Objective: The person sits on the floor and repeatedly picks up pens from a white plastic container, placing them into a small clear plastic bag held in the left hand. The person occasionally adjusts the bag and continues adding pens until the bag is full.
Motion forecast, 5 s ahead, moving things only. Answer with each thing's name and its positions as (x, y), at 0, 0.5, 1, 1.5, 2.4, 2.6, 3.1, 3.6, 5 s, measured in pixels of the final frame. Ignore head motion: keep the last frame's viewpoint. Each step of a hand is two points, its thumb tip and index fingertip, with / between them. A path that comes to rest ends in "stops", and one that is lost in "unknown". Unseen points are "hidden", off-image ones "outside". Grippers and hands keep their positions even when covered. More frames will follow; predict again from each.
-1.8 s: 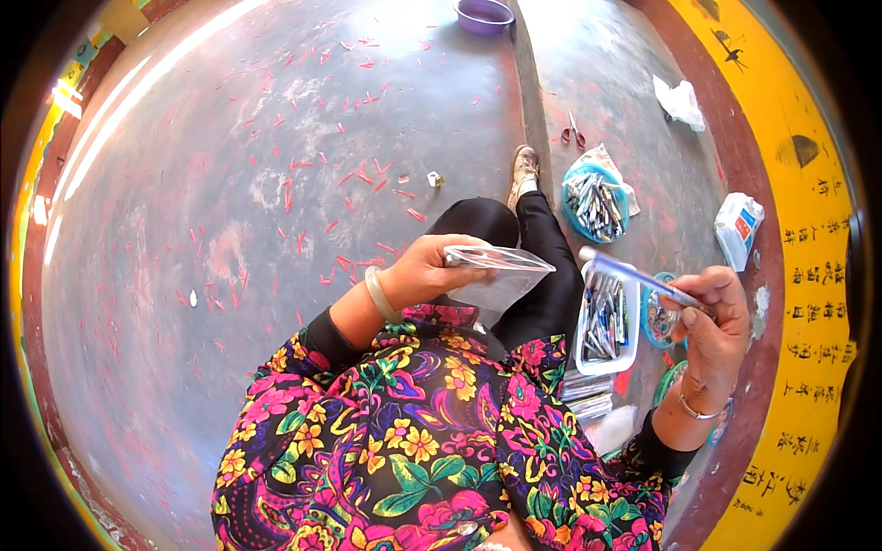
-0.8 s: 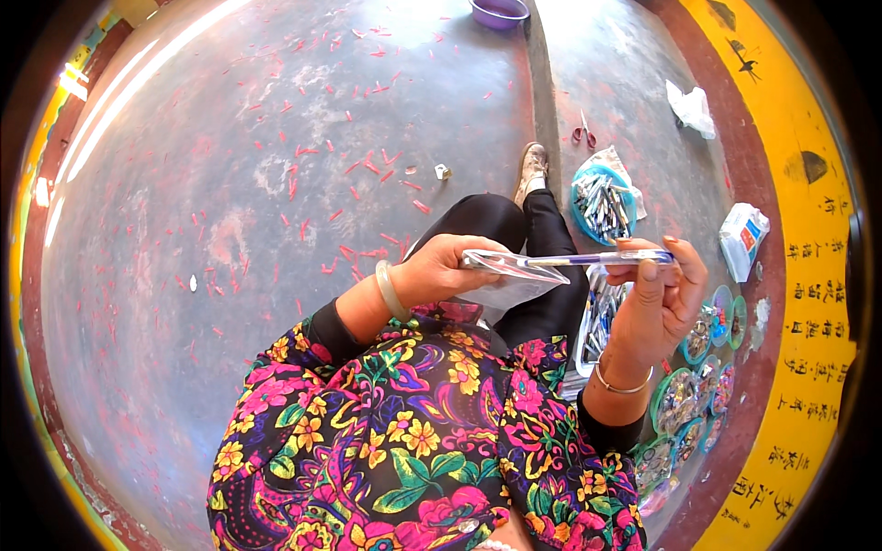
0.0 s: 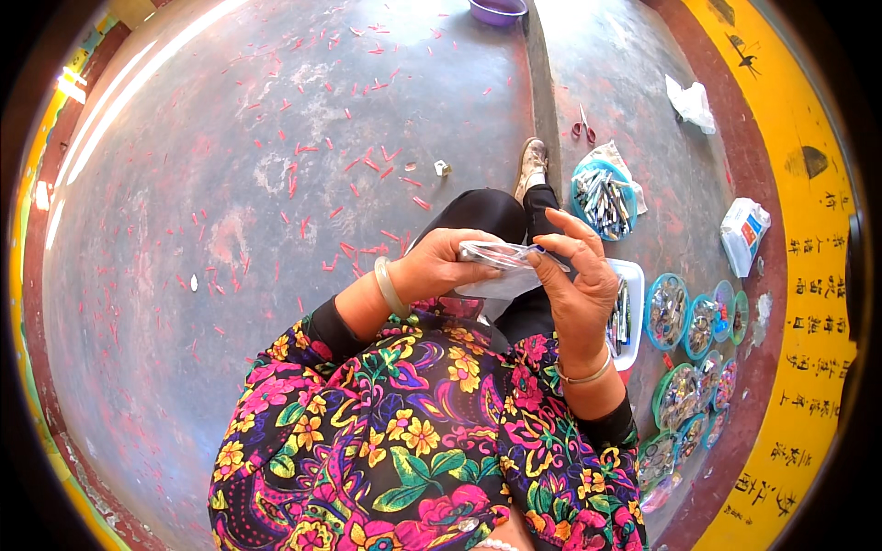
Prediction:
small clear zip bag: (499, 270) (486, 272) (473, 266) (503, 282) (504, 270) (503, 269) (502, 270) (502, 274) (490, 262)
pale green pen: hidden hidden hidden hidden hidden hidden (613, 292) (597, 283) (577, 250)
left hand: (495, 273)/(511, 252) (490, 270)/(503, 250) (485, 278)/(501, 251) (494, 282)/(504, 272) (495, 271)/(503, 260) (492, 270)/(500, 260) (491, 274)/(502, 261) (490, 276)/(499, 262) (482, 266)/(494, 248)
right hand: (532, 257)/(541, 240) (511, 260)/(518, 242) (512, 272)/(518, 270) (551, 285)/(558, 285) (611, 328)/(616, 328) (612, 332)/(613, 333) (627, 326)/(624, 320) (628, 316)/(629, 306) (625, 257)/(632, 239)

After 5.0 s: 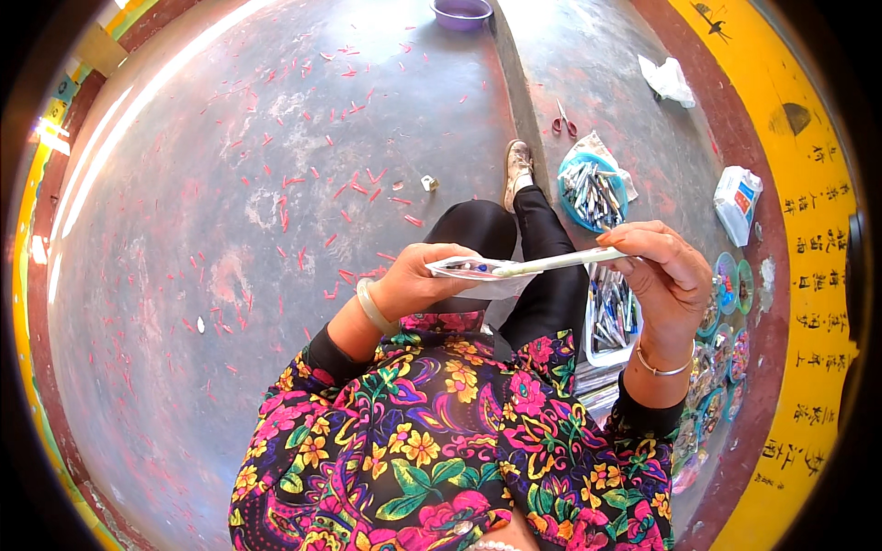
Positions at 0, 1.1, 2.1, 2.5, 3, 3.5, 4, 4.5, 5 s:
pale green pen: (562, 260) (503, 258) hidden hidden hidden hidden hidden hidden hidden
mint blue pen with pale cap: hidden hidden hidden hidden hidden (623, 307) (621, 298) (626, 282) (620, 302)
left hand: (475, 284)/(484, 264) (473, 277)/(485, 260) (468, 279)/(477, 255) (466, 283)/(471, 256) (458, 277)/(457, 256) (461, 279)/(459, 261) (466, 278)/(465, 261) (471, 283)/(474, 263) (480, 290)/(486, 272)
right hand: (612, 260)/(616, 242) (525, 257)/(525, 237) (501, 273)/(504, 269) (497, 272)/(502, 267) (552, 274)/(555, 266) (622, 329)/(629, 330) (618, 322)/(621, 323) (648, 313)/(648, 309) (652, 296)/(651, 282)

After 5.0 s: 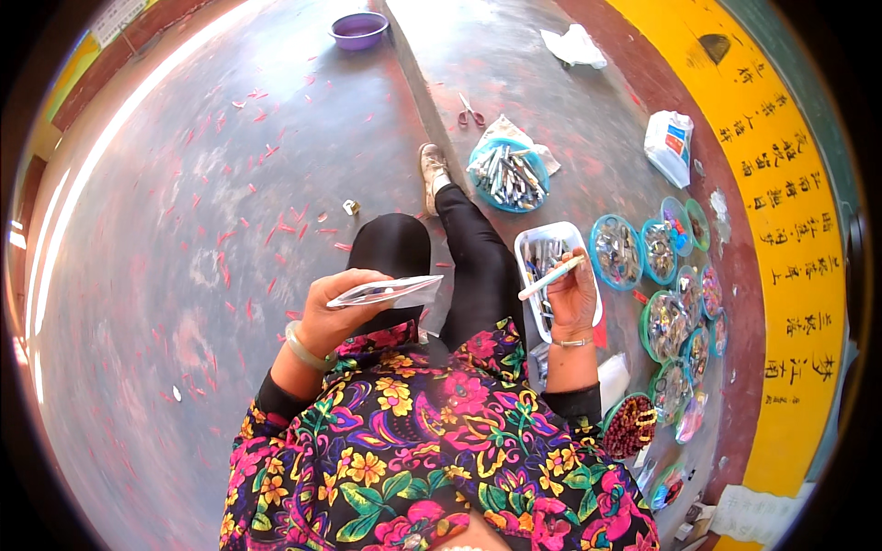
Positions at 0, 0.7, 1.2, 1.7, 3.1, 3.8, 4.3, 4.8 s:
mint blue pen with pale cap: (551, 277) (459, 260) (445, 264) (403, 273) hidden hidden hidden hidden
green patterned pen: hidden hidden hidden hidden (590, 265) (575, 271) (568, 267) (549, 239)
left hand: (388, 302)/(389, 282) (391, 301)/(398, 278) (391, 301)/(396, 276) (389, 292)/(395, 269) (364, 282)/(379, 265) (369, 286)/(382, 279) (379, 285)/(392, 279) (380, 281)/(392, 271)
right hand: (583, 262)/(580, 248) (528, 241)/(530, 213) (492, 245)/(489, 223) (417, 273)/(415, 252) (421, 281)/(415, 275) (577, 287)/(582, 283) (573, 283)/(575, 282) (562, 276)/(561, 266)

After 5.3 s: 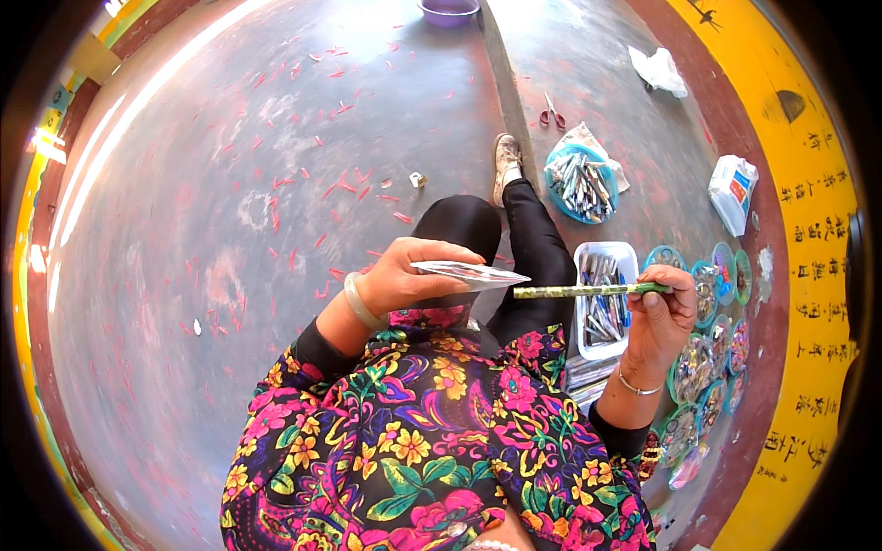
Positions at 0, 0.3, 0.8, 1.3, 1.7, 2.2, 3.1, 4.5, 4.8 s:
small clear zip bag: (473, 277) (473, 279) (470, 274) (462, 271) (451, 269) (456, 261) (419, 258) (436, 262) (428, 256)
green patterned pen: (590, 289) (553, 274) (537, 270) (482, 265) hidden hidden hidden hidden hidden
left hand: (459, 286)/(476, 261) (463, 285)/(480, 261) (462, 284)/(480, 258) (462, 280)/(478, 257) (462, 273)/(475, 251) (452, 254)/(463, 237) (397, 245)/(414, 221) (430, 266)/(434, 220) (426, 263)/(424, 236)
right hand: (648, 292)/(657, 274) (615, 281)/(623, 262) (587, 269)/(590, 245) (506, 268)/(511, 255) (490, 269)/(491, 254) (492, 271)/(493, 231) (453, 279)/(464, 278) (452, 274)/(454, 272) (455, 269)/(458, 265)

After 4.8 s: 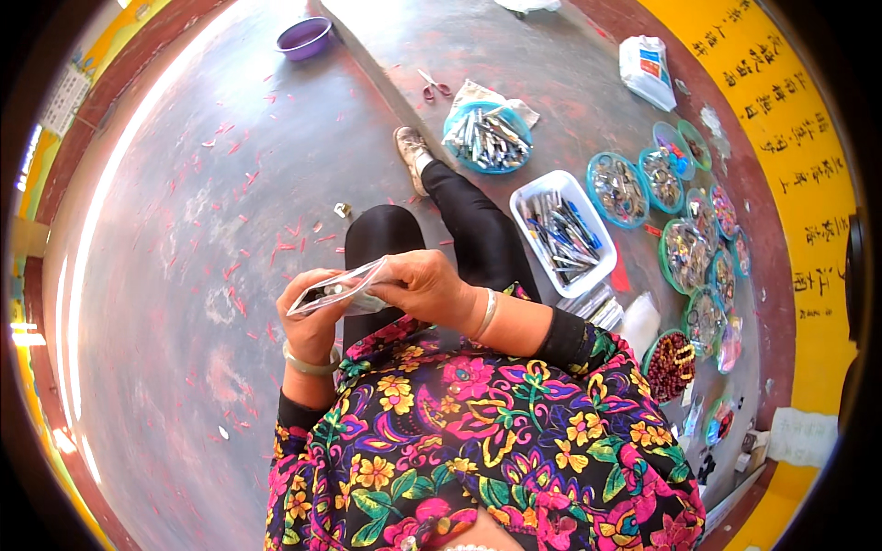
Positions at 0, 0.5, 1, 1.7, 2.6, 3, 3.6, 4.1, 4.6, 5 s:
small clear zip bag: (346, 289) (369, 288) (376, 288) (375, 287) (373, 287) (377, 286) (382, 294) (376, 298) (371, 294) (354, 299)
gray pen with white cap: hidden hidden (552, 254) (581, 240) (508, 309) (524, 291) (421, 266) (390, 269) (372, 278) hidden
left hand: (346, 297)/(334, 273) (357, 295)/(344, 272) (362, 294)/(351, 269) (365, 290)/(354, 267) (369, 290)/(361, 265) (376, 287)/(368, 262) (380, 301)/(374, 272) (373, 306)/(372, 279) (369, 302)/(370, 276) (365, 296)/(367, 272)
right hand: (376, 288)/(378, 283) (560, 238)/(558, 237) (562, 277)/(562, 266) (609, 232)/(608, 225) (525, 324)/(514, 320) (530, 298)/(520, 293) (461, 261)/(461, 208) (408, 253)/(396, 224) (384, 275)/(375, 260) (380, 281)/(371, 272)

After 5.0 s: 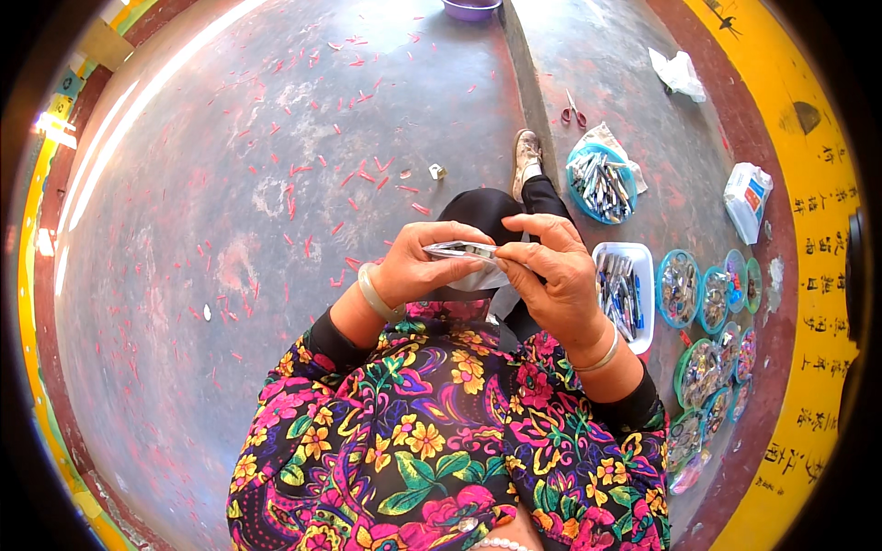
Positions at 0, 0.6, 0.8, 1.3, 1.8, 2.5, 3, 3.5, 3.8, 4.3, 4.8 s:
small clear zip bag: (469, 263) (475, 261) (473, 260) (476, 260) (481, 266) (506, 271) (511, 278) stops
white pen: hidden hidden hidden hidden hidden hidden hidden hidden (625, 308) (628, 316) (570, 331)
left hand: (477, 266)/(487, 244) (469, 261)/(479, 239) (473, 267)/(483, 238) (469, 275)/(483, 235) (465, 277)/(477, 247) (487, 275)/(495, 267) (492, 282)/(499, 272) stops
right hand: (508, 261)/(507, 249) (510, 266)/(510, 248) (504, 267)/(505, 256) (506, 266)/(506, 257) (507, 271)/(514, 263) (526, 278)/(529, 271) (640, 323)/(639, 322) (604, 322)/(605, 318) (629, 317)/(631, 316) (653, 304)/(660, 288) (576, 345)/(567, 335)

